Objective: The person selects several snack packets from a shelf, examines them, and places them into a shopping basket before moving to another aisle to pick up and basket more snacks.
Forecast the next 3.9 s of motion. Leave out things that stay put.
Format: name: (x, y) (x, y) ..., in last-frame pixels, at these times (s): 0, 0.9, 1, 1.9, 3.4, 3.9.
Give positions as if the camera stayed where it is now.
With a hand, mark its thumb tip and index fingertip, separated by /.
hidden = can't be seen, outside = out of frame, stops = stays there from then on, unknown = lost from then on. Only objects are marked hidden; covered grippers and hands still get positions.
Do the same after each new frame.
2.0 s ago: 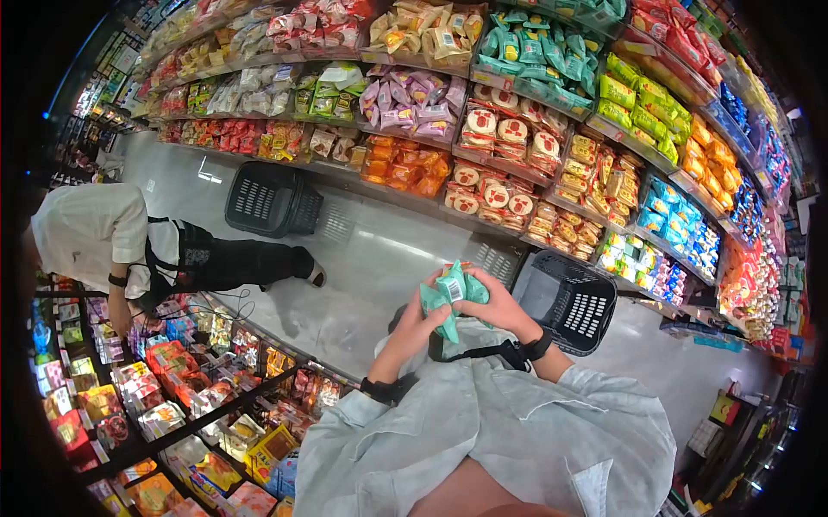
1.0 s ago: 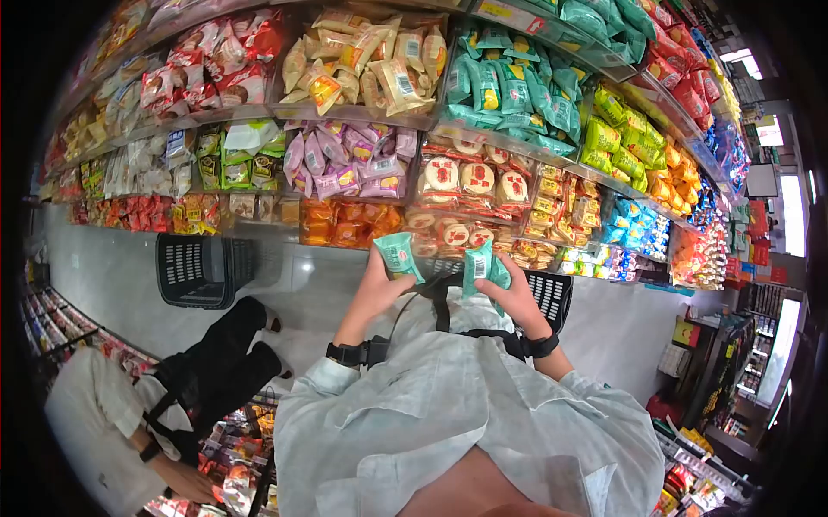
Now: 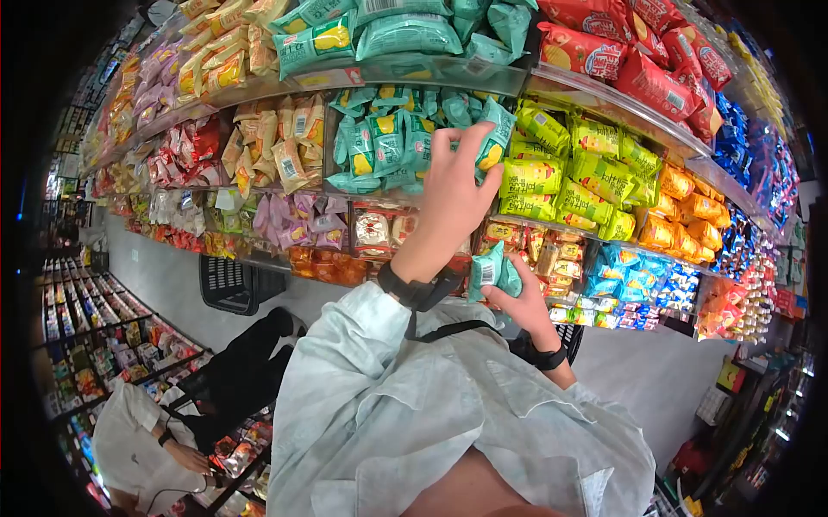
teal snack packet: (486, 271) (488, 262) (465, 264) (383, 219) (408, 187) (408, 187)
teal snack packet: (510, 278) (505, 273) (487, 275) (446, 278) (455, 269) (435, 285)
small yellow wrapped snack: hidden hidden hidden (427, 269) (434, 258) (408, 266)
left hand: (498, 171)/(488, 126) (462, 272)/(451, 225) (451, 291)/(444, 251) (378, 242)/(349, 215) (368, 210)/(360, 186) (417, 300)/(411, 237)
right hand: (483, 291)/(494, 263) (477, 283)/(486, 255) (459, 287)/(468, 257) (420, 287)/(428, 252) (428, 275)/(439, 246) (410, 298)/(415, 261)

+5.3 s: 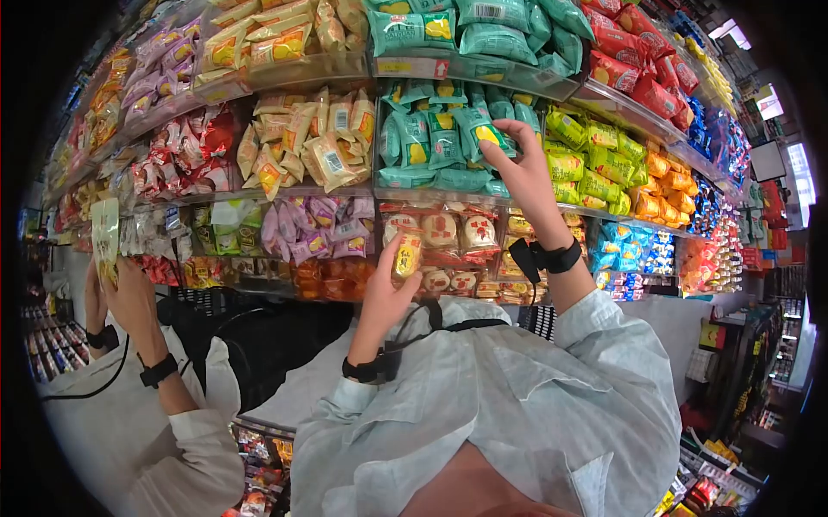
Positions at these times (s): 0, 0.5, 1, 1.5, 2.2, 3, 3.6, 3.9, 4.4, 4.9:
teal snack packet: (481, 134) (490, 110) (484, 102) (490, 108) hidden hidden hidden hidden hidden hidden
small yellow wrapped snack: (408, 255) (405, 258) (401, 250) (407, 261) (442, 321) (464, 427) (497, 471) (512, 469) (497, 442) (508, 359)
left hand: (419, 274)/(403, 235) (416, 279)/(400, 238) (413, 270)/(395, 231) (421, 281)/(399, 241) (445, 337)/(429, 309) (446, 430)/(443, 422) (481, 464)/(477, 463) (499, 469)/(496, 463) (481, 446)/(475, 443) (441, 410)/(438, 401)
right hand: (487, 145)/(496, 124) (490, 129)/(500, 104) (486, 110)/(489, 98) (487, 108)/(490, 96) (456, 314)/(449, 297) (487, 421)/(487, 419) (517, 472)/(517, 471) (527, 466)/(529, 464) (514, 444)/(516, 433) (519, 367)/(525, 353)

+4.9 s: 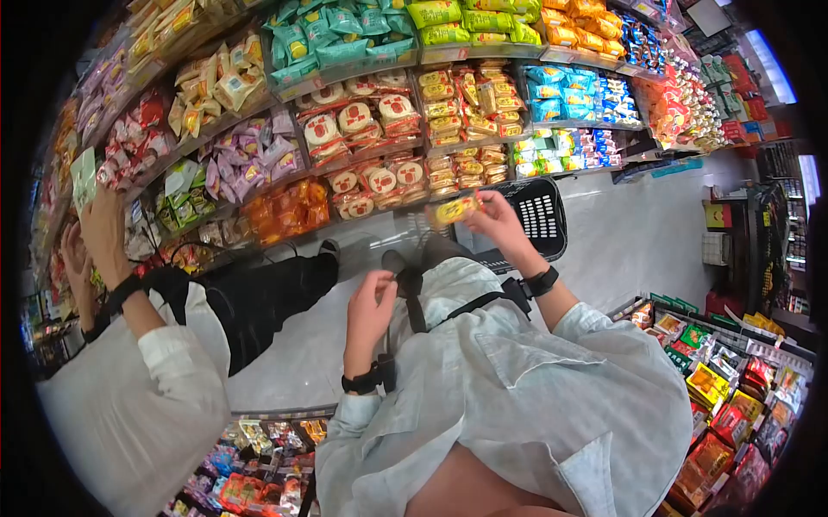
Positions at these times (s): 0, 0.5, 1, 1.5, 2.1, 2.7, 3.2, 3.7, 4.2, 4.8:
small yellow wrapped snack: (455, 209) (504, 77) (497, 76) hidden hidden hidden hidden hidden hidden hidden
left hand: (393, 286)/(389, 277) (371, 226)/(366, 220) (384, 214)/(377, 208) (406, 277)/(402, 265) (450, 356)/(450, 340) (516, 387)/(514, 375) (469, 364)/(468, 356) (471, 342)/(465, 327) (470, 338)/(466, 323) (482, 298)/(479, 281)
right hand: (471, 213)/(474, 199) (516, 73)/(522, 76) (499, 83)/(505, 74) (502, 252)/(501, 256) (525, 356)/(521, 358) (544, 392)/(545, 389) (571, 349)/(569, 351) (569, 337)/(566, 337) (575, 276)/(572, 277) (594, 311)/(589, 313)

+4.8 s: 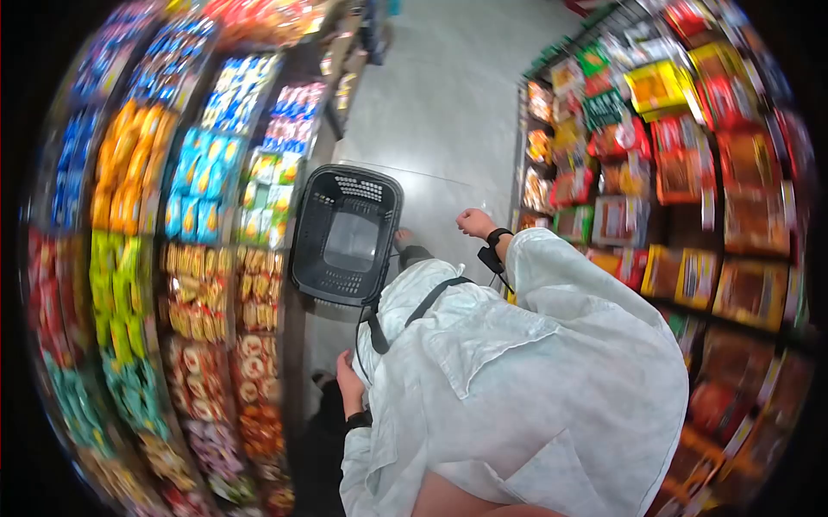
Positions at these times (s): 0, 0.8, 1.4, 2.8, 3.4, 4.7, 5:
left hand: (361, 361)/(348, 351) (373, 353)/(370, 337) (442, 325)/(439, 312) (502, 143)/(498, 145) (535, 94)/(522, 97) (560, 88)/(546, 93) (549, 94)/(535, 99)
right hand: (458, 219)/(459, 224) (499, 356)/(495, 362) (523, 335)/(518, 340) (659, 196)/(659, 195) (658, 198)/(659, 199) (618, 225)/(619, 227) (613, 252)/(615, 253)

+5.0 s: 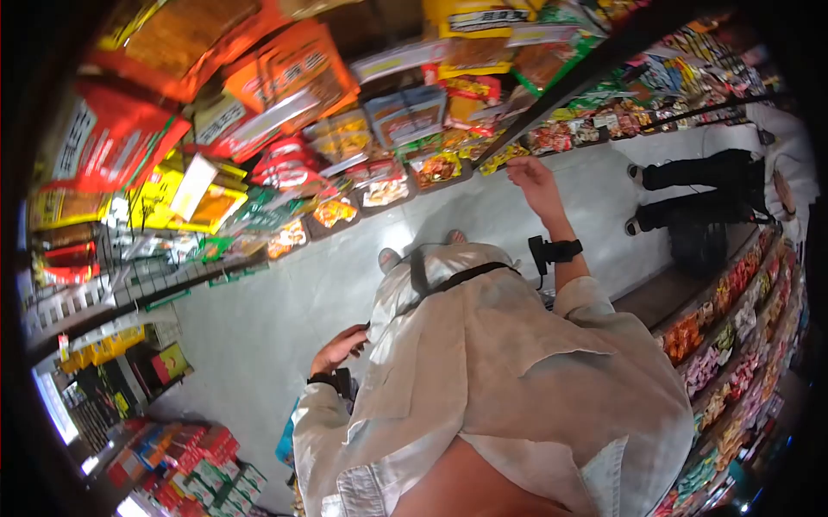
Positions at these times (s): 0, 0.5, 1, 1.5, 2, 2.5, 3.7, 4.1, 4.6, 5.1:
orange spicy strip pouch: (292, 78) (292, 78) (292, 78) (309, 85) (320, 112) (383, 206) (397, 245) (400, 260) (476, 311) (511, 347)
left hand: (366, 334)/(372, 330) (400, 294)/(391, 292) (366, 286)/(357, 275) (335, 288)/(333, 282) (299, 228)/(299, 217) (368, 263)/(371, 242) (343, 303)/(362, 289) (363, 317)/(371, 317) (480, 404)/(480, 397) (525, 435)/(538, 418)
right hand: (512, 172)/(509, 164) (530, 174)/(528, 168) (407, 139)/(405, 127) (309, 95)/(344, 58) (312, 134)/(318, 119) (411, 226)/(408, 202) (411, 336)/(411, 313) (430, 374)/(434, 357) (531, 422)/(535, 416) (561, 442)/(569, 439)

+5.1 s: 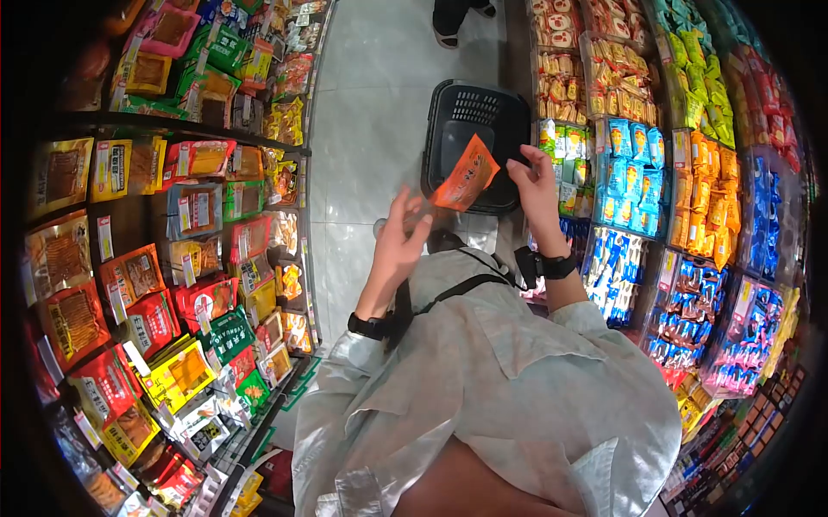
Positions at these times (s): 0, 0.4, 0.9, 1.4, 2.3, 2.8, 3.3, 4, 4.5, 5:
orange spicy strip pouch: (466, 174) (454, 144) stops
red crown-topped snack pouch: (151, 323) (151, 323) (151, 323) (151, 323) (150, 320) (162, 335) (181, 349) (210, 279) (253, 222) (301, 319)
left hand: (424, 216)/(413, 189) (388, 265)/(387, 249) (315, 302)/(316, 287) (251, 346)/(252, 337) (160, 332)/(160, 345) (168, 351)/(169, 346) (191, 367)/(191, 359) (216, 304)/(221, 296) (281, 316)/(269, 289) (321, 337)/(326, 321)
right hand: (512, 164)/(523, 150) (452, 172)/(449, 166) (317, 236)/(314, 226) (250, 299)/(250, 291) (164, 266)/(163, 264) (172, 310)/(169, 301) (181, 353)/(177, 339) (217, 274)/(215, 257) (258, 245)/(254, 263) (324, 361)/(317, 333)

